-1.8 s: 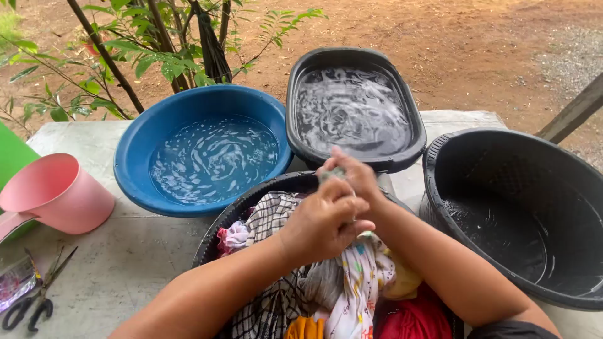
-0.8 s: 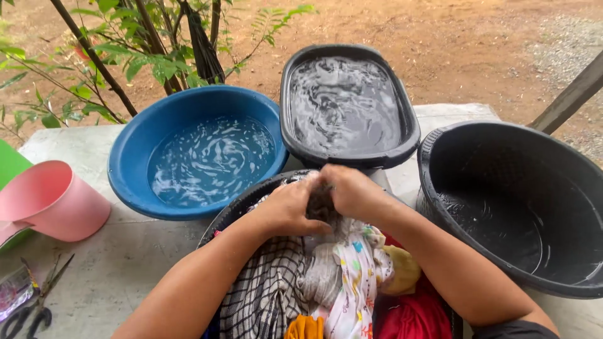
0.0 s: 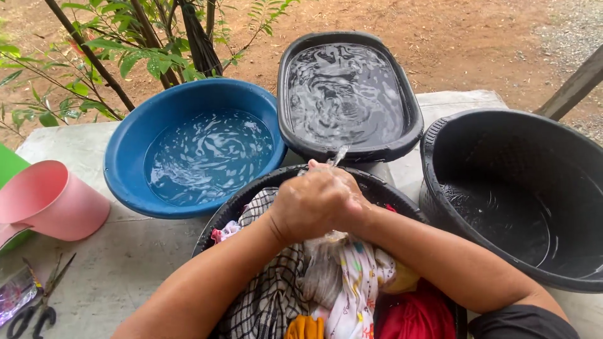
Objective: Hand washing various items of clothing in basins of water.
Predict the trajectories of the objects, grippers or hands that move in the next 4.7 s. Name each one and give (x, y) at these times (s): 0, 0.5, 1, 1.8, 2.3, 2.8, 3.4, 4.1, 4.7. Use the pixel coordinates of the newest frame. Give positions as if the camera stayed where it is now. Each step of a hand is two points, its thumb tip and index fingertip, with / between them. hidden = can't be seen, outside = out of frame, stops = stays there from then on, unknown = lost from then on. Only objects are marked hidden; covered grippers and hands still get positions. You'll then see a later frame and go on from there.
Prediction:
gray-green checked cloth: (325, 201) (328, 203) (327, 171) (307, 195) (326, 197) (319, 181) (330, 175) (332, 183) (344, 196)
left hand: (341, 204)/(340, 195) (309, 210)/(313, 195) (321, 182)/(320, 170) (299, 183)/(295, 171) (311, 214)/(309, 189) (325, 202)/(321, 139) (319, 166)/(328, 148) (330, 178)/(341, 159) (325, 196)/(333, 173)
right hand: (317, 170)/(314, 178) (339, 195)/(327, 177) (342, 175)/(324, 153) (306, 247)/(294, 174) (336, 209)/(329, 182) (331, 190)/(321, 174) (344, 212)/(334, 180) (329, 204)/(316, 131) (342, 228)/(342, 208)

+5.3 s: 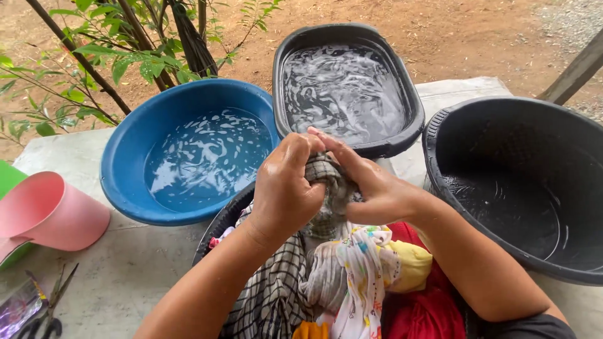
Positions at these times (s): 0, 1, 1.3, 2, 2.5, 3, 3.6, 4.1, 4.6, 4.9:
gray-green checked cloth: (327, 193) (332, 186) (312, 164) (335, 194) (331, 201) (339, 193) (339, 201) (329, 184) (342, 201) (340, 190)
left hand: (314, 174)/(316, 149) (331, 179)/(337, 161) (302, 147)/(303, 117) (336, 185)/(338, 175) (317, 191)/(335, 176) (327, 205)/(329, 194) (322, 206)/(333, 195) (322, 170)/(333, 152) (327, 202)/(343, 190) (337, 210)/(337, 206)
right hand: (336, 204)/(313, 133) (329, 212)/(323, 135) (331, 218)/(326, 203) (342, 212)/(326, 147) (349, 225)/(332, 203) (342, 211)/(323, 148) (352, 205)/(336, 181) (325, 201)/(315, 130) (355, 210)/(345, 187) (355, 205)/(329, 163)

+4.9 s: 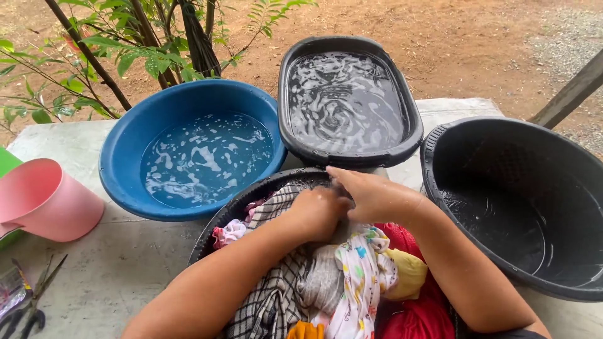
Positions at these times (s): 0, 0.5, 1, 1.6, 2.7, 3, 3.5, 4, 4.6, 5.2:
gray-green checked cloth: (341, 196) (315, 169) (343, 173) (342, 170) (336, 180) (340, 180) (359, 169) (370, 165) (316, 208) (340, 171)
left hand: (336, 215)/(336, 212) (277, 157)/(288, 125) (357, 208)/(361, 180) (343, 202)/(335, 193) (344, 227)/(345, 137) (344, 231)/(353, 206) (374, 208)/(352, 188) (323, 169)/(321, 169) (262, 110)/(272, 111) (345, 218)/(352, 139)
right hand: (355, 211)/(332, 169) (330, 193)/(318, 171) (340, 175)/(338, 160) (347, 172)/(338, 157) (325, 182)/(330, 165) (337, 179)/(338, 164) (353, 170)/(356, 158) (379, 159)/(379, 134) (331, 218)/(327, 208) (340, 169)/(335, 151)

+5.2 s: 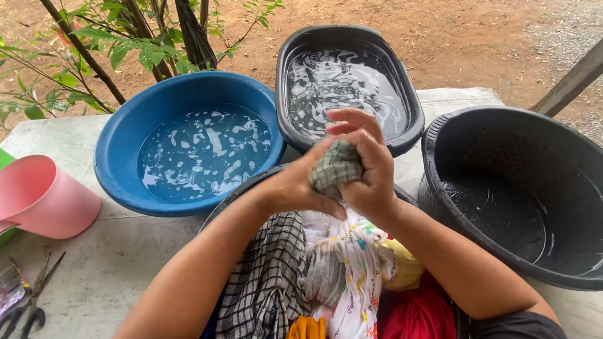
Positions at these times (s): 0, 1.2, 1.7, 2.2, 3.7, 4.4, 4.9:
gray-green checked cloth: (336, 168) (252, 116) (249, 128) (245, 148) stops
black-and-white plaid cloth: (267, 273) (267, 273) (307, 245) (350, 191) (322, 212) (332, 178) (339, 200)
left hand: (342, 216)/(349, 134) (263, 141)/(226, 119) (248, 89)/(290, 106) (346, 216)/(352, 179) (310, 220)/(310, 208) (325, 163)/(328, 141) (312, 208)/(335, 187)
right hand: (336, 166)/(331, 148) (295, 210)/(275, 183) (343, 182)/(333, 170) (397, 125)/(402, 107) (340, 203)/(331, 194) (337, 163)/(347, 139) (352, 208)/(348, 190)

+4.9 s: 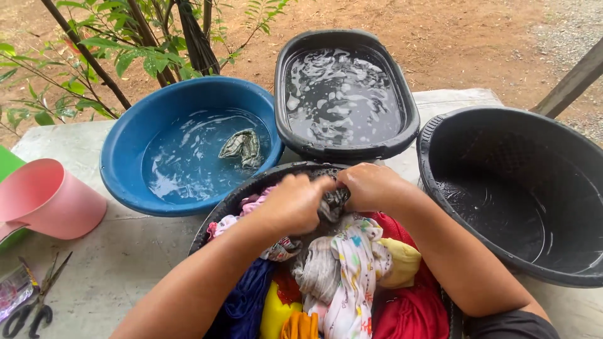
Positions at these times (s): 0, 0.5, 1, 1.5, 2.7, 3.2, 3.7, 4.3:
black-and-white plaid cloth: (331, 197) (327, 201) (328, 205) (324, 198) (319, 181) (332, 164) (324, 160) (312, 203)
left hand: (310, 207)/(332, 186) (329, 184)/(337, 172) (311, 200)/(337, 184) (320, 185)/(337, 166) (326, 163)/(337, 136) (343, 207)/(338, 129) (346, 196)/(345, 171) (294, 191)/(307, 165)
right hand: (349, 207)/(345, 189) (329, 209)/(323, 134) (354, 206)/(349, 194) (322, 218)/(324, 125) (315, 198)/(314, 146) (323, 164)/(330, 142) (315, 166)/(320, 148) (335, 215)/(320, 196)

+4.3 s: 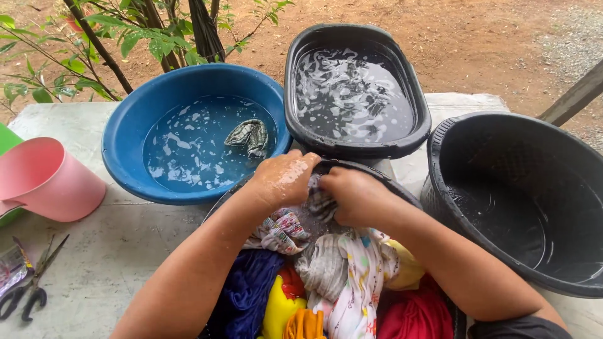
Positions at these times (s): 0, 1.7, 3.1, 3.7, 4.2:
black-and-white plaid cloth: (319, 198) (328, 170) (335, 168) (320, 198) (348, 148)
left hand: (301, 185)/(315, 159) (312, 138)/(326, 150) (351, 205)/(358, 174) (302, 189)/(308, 174) (337, 190)/(323, 107)
right hand: (341, 212)/(326, 192) (321, 173)/(329, 162) (318, 177)/(333, 156) (325, 212)/(313, 190) (337, 162)/(345, 137)

